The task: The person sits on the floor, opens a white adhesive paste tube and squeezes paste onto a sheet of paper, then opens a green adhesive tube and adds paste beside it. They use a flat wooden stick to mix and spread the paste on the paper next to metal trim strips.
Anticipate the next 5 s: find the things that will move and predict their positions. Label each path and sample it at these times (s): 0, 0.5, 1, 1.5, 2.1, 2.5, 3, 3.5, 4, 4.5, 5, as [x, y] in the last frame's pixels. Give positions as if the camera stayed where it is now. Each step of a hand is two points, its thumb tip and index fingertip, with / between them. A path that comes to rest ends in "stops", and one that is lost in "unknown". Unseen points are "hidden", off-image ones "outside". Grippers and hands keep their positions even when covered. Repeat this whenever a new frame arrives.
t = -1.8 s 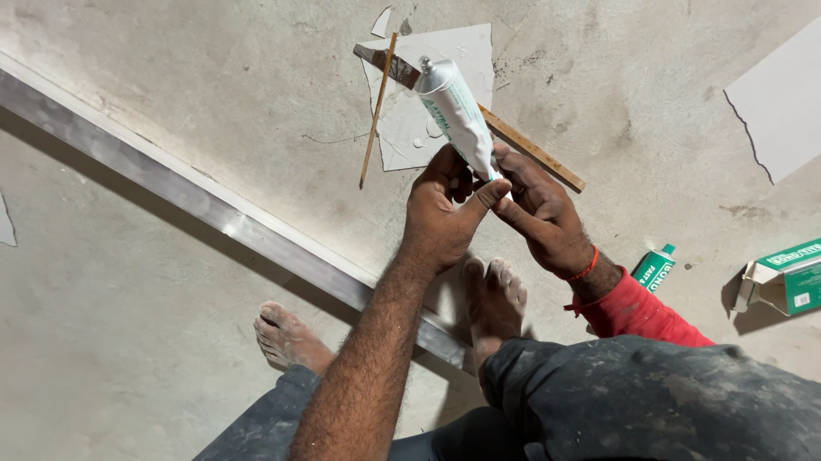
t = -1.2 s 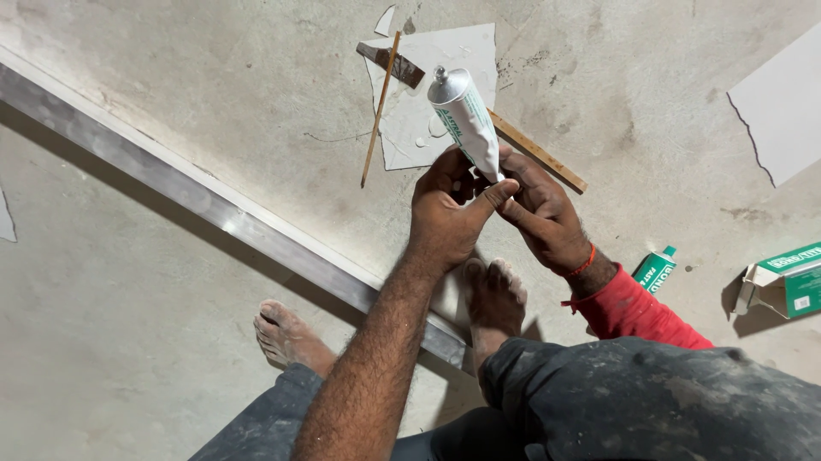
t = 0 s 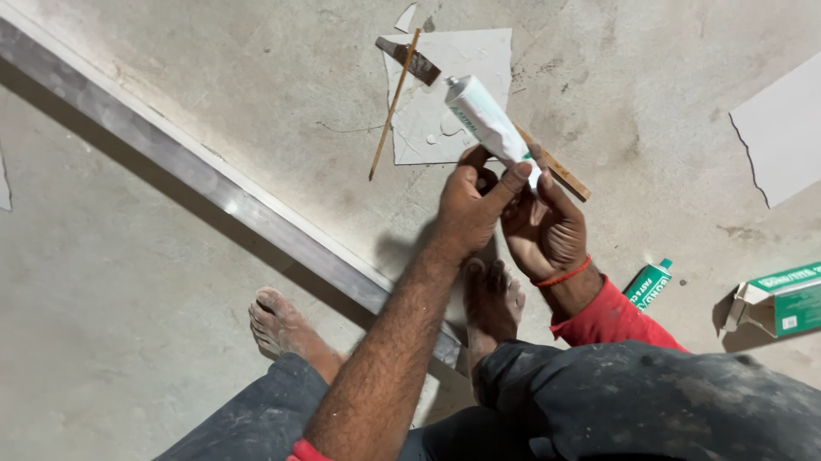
white adhesive tube: [494, 129] [500, 137] [435, 125] [523, 114] [548, 112] [530, 119] [520, 125] [525, 113] [520, 109] [520, 111] [519, 104]
small white tube cap: hidden hidden hidden [391, 182] [427, 137] [439, 129] [441, 131] [444, 117] [445, 108] [444, 112] [469, 101]
left hand: [527, 171]/[520, 156] [520, 160]/[534, 149] [437, 190]/[432, 174] [398, 178]/[395, 165] [427, 141]/[425, 118] [439, 144]/[434, 124] [436, 140]/[433, 121] [433, 122]/[441, 104] [439, 113]/[439, 90] [440, 113]/[434, 91] [435, 107]/[427, 91]
right hand: [545, 178]/[526, 147] [531, 175]/[549, 143] [440, 132]/[449, 96] [571, 105]/[577, 103] [603, 113]/[552, 113] [599, 114]/[559, 114] [587, 122]/[564, 122] [594, 113]/[567, 109] [590, 113]/[567, 120] [589, 112]/[565, 109] [595, 100]/[549, 111]

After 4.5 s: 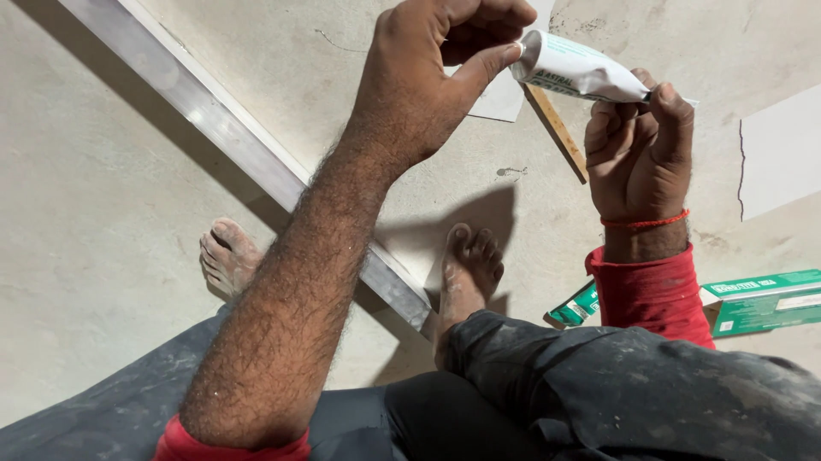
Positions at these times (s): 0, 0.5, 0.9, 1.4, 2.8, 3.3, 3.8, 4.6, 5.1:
white adhesive tube: [585, 72] [581, 64] [561, 74] [552, 111] [481, 121] [474, 112] [468, 105] [648, 76] [643, 40]
flat wooden stick: [553, 120] [553, 120] [553, 120] [553, 120] [574, 124] [603, 120] [577, 125] [606, 154] [606, 154]
small white tube cap: [520, 49] [543, 46] [561, 44] [582, 41] hidden [523, 60] [511, 34] [642, 10] outside
left hand: [515, 49]/[514, 19] [507, 41]/[502, 18] [499, 52]/[483, 20] [534, 129]/[520, 122] [437, 169]/[448, 110] [433, 161]/[444, 102] [437, 165]/[443, 101] [510, 195]/[502, 147] [455, 163]/[445, 121]
right hand: [669, 85]/[636, 78] [680, 72]/[614, 79] [645, 79]/[581, 82] [551, 179]/[515, 175] [586, 160]/[594, 139] [614, 164]/[625, 147] [583, 158]/[597, 143] [664, 122]/[669, 92] [739, 141]/[782, 115]

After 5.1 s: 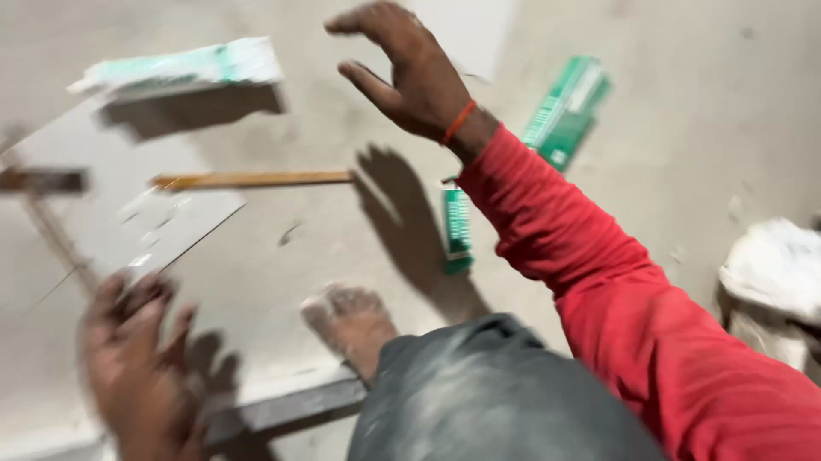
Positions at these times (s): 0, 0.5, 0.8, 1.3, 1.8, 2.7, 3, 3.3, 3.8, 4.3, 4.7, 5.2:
green adhesive tube: [457, 228] [500, 231] [376, 270] [210, 316] [172, 277] [180, 257] [180, 255] [167, 263] [168, 274] [161, 301] [189, 268] [191, 272]
small green tube cap: [450, 184] [474, 183] [356, 213] [203, 265] [169, 268] [153, 262] [139, 269] [138, 256] [111, 291] [82, 328] [57, 358] [57, 358]
left hand: [151, 307]/[118, 281] [159, 297]/[136, 270] [287, 264]/[271, 225] [186, 287]/[191, 271] [142, 285]/[166, 279] [119, 260]/[170, 271] [125, 271]/[139, 254] [113, 251]/[151, 259] [127, 229]/[135, 240] [124, 207]/[133, 207] [251, 238]/[267, 198] [226, 223]/[269, 180]
right hand: [358, 65]/[353, 25] [472, 244]/[496, 222] [396, 276]/[393, 234] [322, 292]/[277, 245] [307, 190]/[285, 180] [266, 171]/[241, 165] [266, 169]/[242, 158] [256, 175]/[234, 161] [246, 183]/[245, 179] [225, 223]/[223, 197] [233, 201]/[248, 194] [220, 234]/[234, 220]

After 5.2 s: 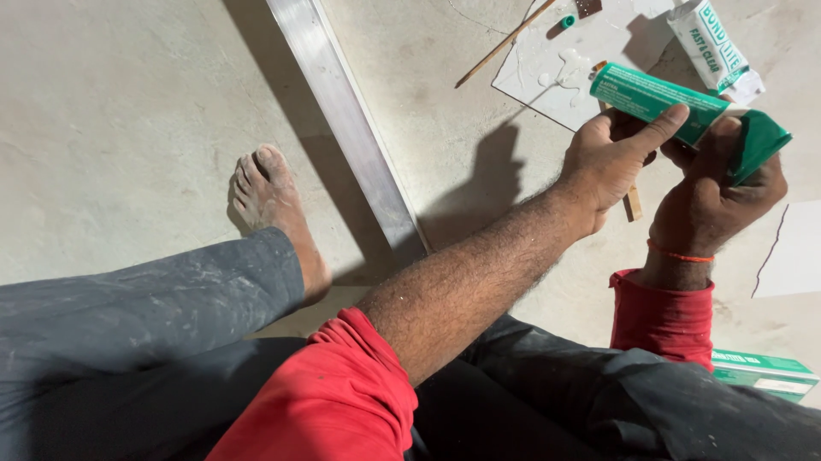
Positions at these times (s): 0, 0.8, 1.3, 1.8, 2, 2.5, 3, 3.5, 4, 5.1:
green adhesive tube: [686, 113] [685, 115] [690, 116] [696, 115] [699, 117] [667, 121] [671, 123] [670, 124] [681, 125] [676, 118]
left hand: [678, 118]/[653, 129] [697, 132]/[671, 132] [707, 132]/[669, 138] [709, 133]/[675, 139] [713, 134]/[676, 134] [687, 124]/[648, 128] [689, 124]/[651, 131] [687, 128]/[647, 137] [694, 129]/[650, 136] [697, 126]/[664, 112]
right hand: [725, 126]/[701, 127] [720, 127]/[711, 126] [721, 129]/[716, 127] [726, 128]/[721, 123] [731, 138]/[722, 137] [659, 166]/[719, 139] [665, 169]/[725, 144] [662, 170]/[720, 143] [634, 200]/[780, 142] [659, 167]/[731, 143]

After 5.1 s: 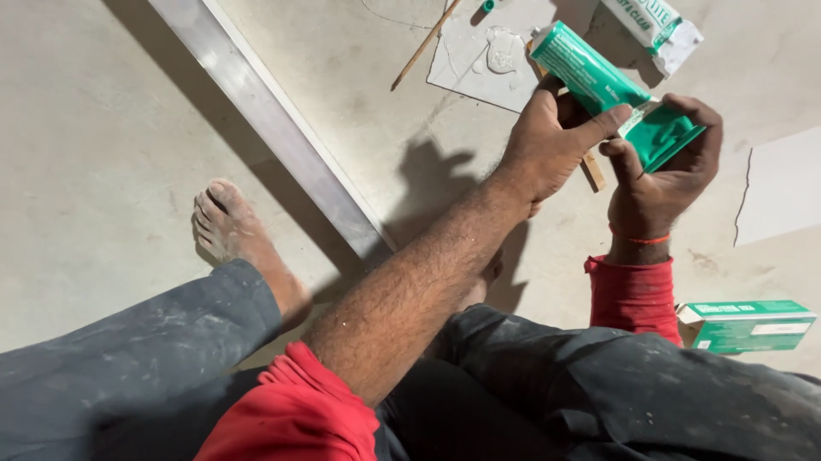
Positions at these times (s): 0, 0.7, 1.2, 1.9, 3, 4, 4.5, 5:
green adhesive tube: [612, 96] [613, 99] [620, 102] [584, 107] [614, 116] [723, 91] [685, 127] [683, 130]
small green tube cap: [488, 6] [488, 6] [488, 6] hidden [525, 44] [511, 32] [758, 72] [766, 91]
left hand: [628, 102]/[602, 91] [626, 130]/[612, 111] [630, 132]/[615, 114] [502, 23]/outside [522, 48]/[519, 41] [500, 40]/[498, 34] [727, 90]/[713, 77] [735, 105]/[737, 87]
right hand: [604, 147]/[671, 112] [640, 154]/[661, 121] [631, 139]/[663, 98] [564, 122]/[619, 81] [655, 138]/[625, 129] [749, 104]/[744, 72] [715, 154]/[680, 137] [713, 155]/[681, 139]

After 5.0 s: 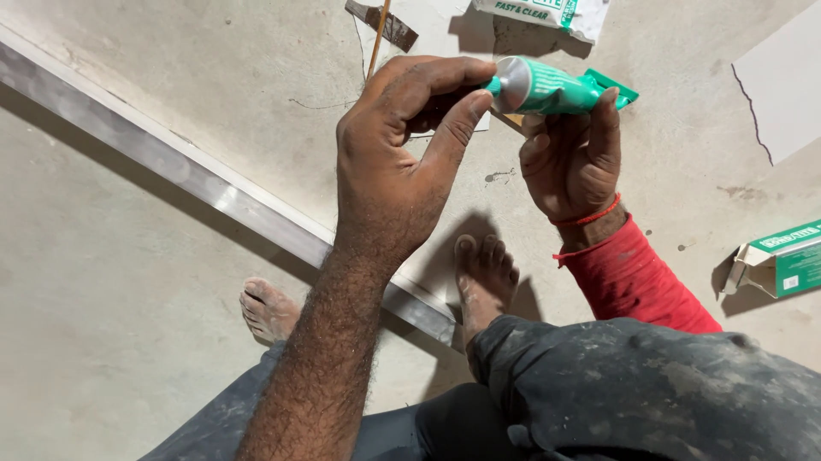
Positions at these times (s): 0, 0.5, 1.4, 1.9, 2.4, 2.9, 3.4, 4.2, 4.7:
green adhesive tube: [559, 90] [556, 92] [549, 95] [546, 99] [532, 98] [531, 56] stops
flat wooden stick: [512, 123] [512, 123] [512, 123] [512, 123] [512, 123] [512, 123] [505, 113] [485, 119] [492, 149]
small green tube cap: [493, 86] [473, 87] [460, 75] [469, 81] [456, 89] [450, 47] [459, 59] stops
left hand: [483, 104]/[481, 86] [453, 102]/[464, 87] [472, 95]/[462, 43] [467, 97]/[466, 42] [445, 96]/[444, 84] [420, 144]/[408, 114] [413, 153]/[387, 115] [420, 162]/[381, 111] [413, 163]/[380, 109]
right hand: [617, 92]/[569, 96] [613, 101]/[564, 86] [605, 108]/[561, 85] [601, 100]/[553, 109] [588, 95]/[546, 103] [558, 73]/[566, 42] [527, 143]/[538, 127] [476, 133]/[487, 112] [483, 165]/[481, 149]

